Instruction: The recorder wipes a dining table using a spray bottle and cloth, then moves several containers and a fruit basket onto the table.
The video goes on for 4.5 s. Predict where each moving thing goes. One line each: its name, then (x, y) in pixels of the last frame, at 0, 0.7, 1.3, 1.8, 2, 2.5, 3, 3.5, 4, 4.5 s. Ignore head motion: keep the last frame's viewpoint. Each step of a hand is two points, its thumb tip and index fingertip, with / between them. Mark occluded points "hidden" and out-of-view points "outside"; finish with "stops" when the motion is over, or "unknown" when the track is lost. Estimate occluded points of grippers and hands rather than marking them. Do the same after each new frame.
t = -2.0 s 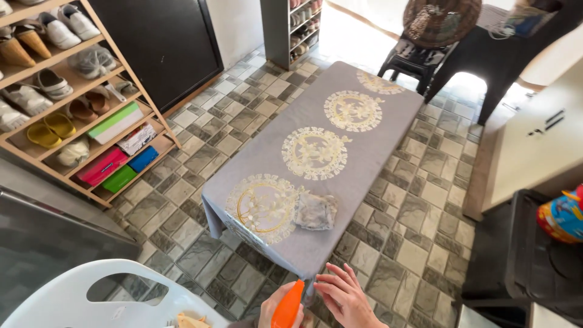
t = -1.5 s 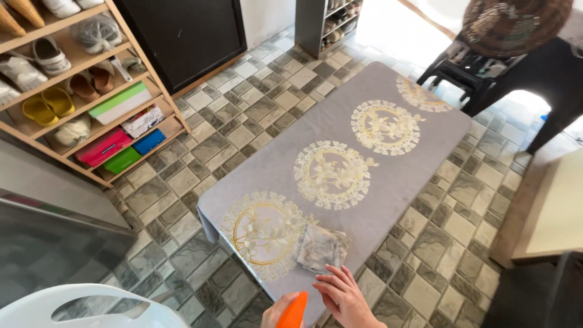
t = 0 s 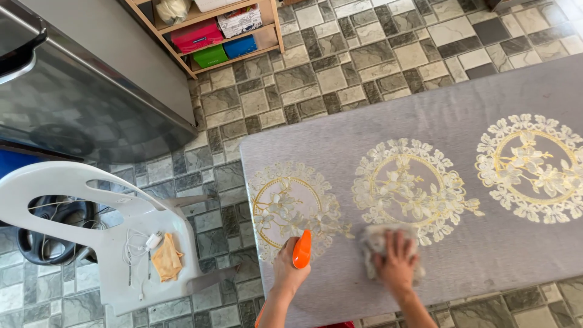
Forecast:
orange spray bottle: (301, 251) (292, 255) (284, 261) (285, 263) (291, 263) (292, 261) (290, 254) (295, 244) (287, 250) (278, 258)
grey cleaning cloth: (390, 252) (373, 198) (372, 195) (328, 177) (297, 191) (427, 171) (293, 182) (450, 143) (315, 147) (323, 209)
left hand: (303, 256)/(301, 245) (292, 256)/(290, 240) (290, 251)/(281, 232) (291, 251)/(281, 233) (295, 249)/(286, 230) (297, 249)/(286, 231) (295, 239)/(286, 221) (304, 225)/(298, 215) (293, 229)/(283, 216) (283, 239)/(274, 227)
right hand: (375, 253)/(387, 230) (361, 192)/(372, 177) (373, 198)/(368, 182) (316, 186)/(321, 164) (292, 203)/(285, 184) (414, 162)/(432, 150) (290, 194)/(279, 177) (438, 141)/(451, 127) (305, 161)/(301, 138) (325, 230)/(312, 209)

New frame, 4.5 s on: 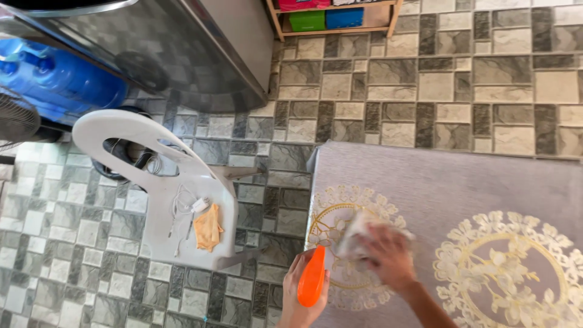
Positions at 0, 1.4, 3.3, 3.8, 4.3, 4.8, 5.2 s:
orange spray bottle: (311, 278) (331, 306) (366, 285) (366, 285) (366, 285) hidden hidden
grey cleaning cloth: (372, 239) outside outside outside outside outside outside
left hand: (327, 269)/(321, 252) (360, 326)/(362, 310) outside outside outside outside outside
right hand: (365, 259)/(360, 234) outside outside outside outside outside outside

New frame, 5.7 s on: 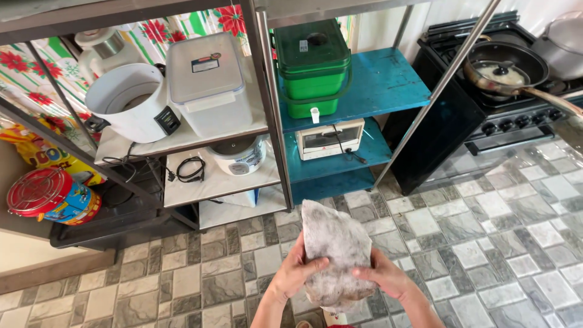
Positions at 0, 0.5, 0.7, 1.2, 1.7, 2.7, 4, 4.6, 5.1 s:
grey cleaning cloth: (335, 255) (336, 249) (337, 249) (341, 236) (343, 259) (354, 280) (331, 264) (347, 241) (424, 157)
left hand: (327, 259)/(320, 227) (313, 241)/(315, 226) (311, 238)/(300, 221) (332, 244)/(337, 255) (294, 243)/(299, 243) (307, 274)/(300, 242) (358, 305)/(337, 266) (363, 270)/(375, 250) (421, 182)/(435, 167)
right hand: (354, 268)/(351, 243) (361, 255)/(363, 240) (358, 249)/(357, 233) (336, 261)/(330, 243) (391, 242)/(394, 239) (396, 282)/(405, 246) (343, 263)/(345, 239) (383, 233)/(347, 236) (423, 169)/(413, 171)

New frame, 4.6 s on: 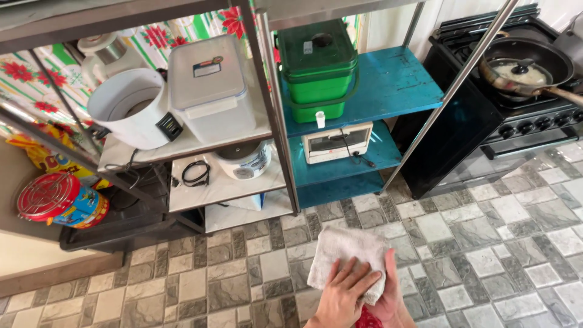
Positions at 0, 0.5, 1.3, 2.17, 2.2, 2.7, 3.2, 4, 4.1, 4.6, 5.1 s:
grey cleaning cloth: (350, 261) (431, 174) (438, 132) (411, 128) (410, 129) (385, 146) (417, 119) (394, 96) (393, 90) stops
green lidded container with spigot: (318, 71) (318, 71) (318, 71) (318, 71) (318, 71) (318, 71) (318, 71) (318, 71) (318, 71) (337, 72) (358, 67)
left hand: (367, 292)/(379, 272) (429, 200)/(444, 185) (334, 94)/(331, 83) outside outside unknown
right hand: (388, 253)/(351, 255) (432, 184)/(422, 185) (461, 115)/(439, 122) (421, 117)/(411, 119) (419, 119)/(409, 122) (397, 131)/(391, 133) (415, 108)/(421, 106) (374, 77)/(374, 81) (374, 56)/(368, 71) (355, 54)/(359, 65) (384, 75)/(374, 78)

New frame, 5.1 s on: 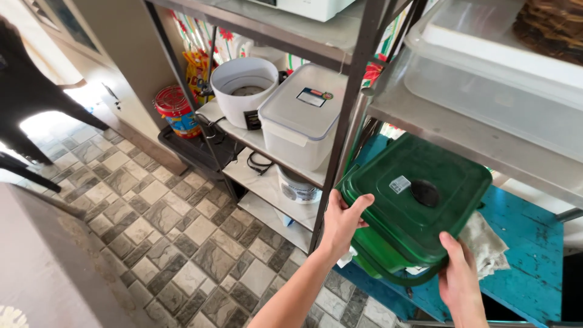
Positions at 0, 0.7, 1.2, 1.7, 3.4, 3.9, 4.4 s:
green lidded container with spigot: (412, 208) (270, 303) outside outside outside stops
small round black cap: (424, 192) (424, 192) (424, 192) (424, 192) (424, 192) outside outside
left hand: (370, 197)/(347, 207) (220, 321)/outside outside outside unknown
right hand: (444, 235)/(437, 225) outside/(330, 324) outside outside outside outside outside

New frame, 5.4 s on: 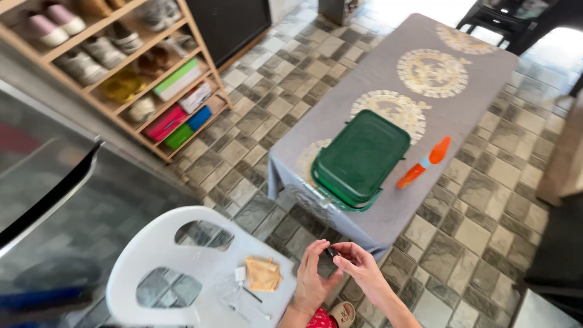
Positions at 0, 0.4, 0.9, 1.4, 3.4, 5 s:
small round black cap: (331, 253) (279, 311) outside outside hidden hidden
left hand: (337, 265)/(327, 245) (286, 318)/(272, 315) outside outside unknown
right hand: (335, 257)/(332, 249) (320, 324)/(318, 320) outside outside unknown

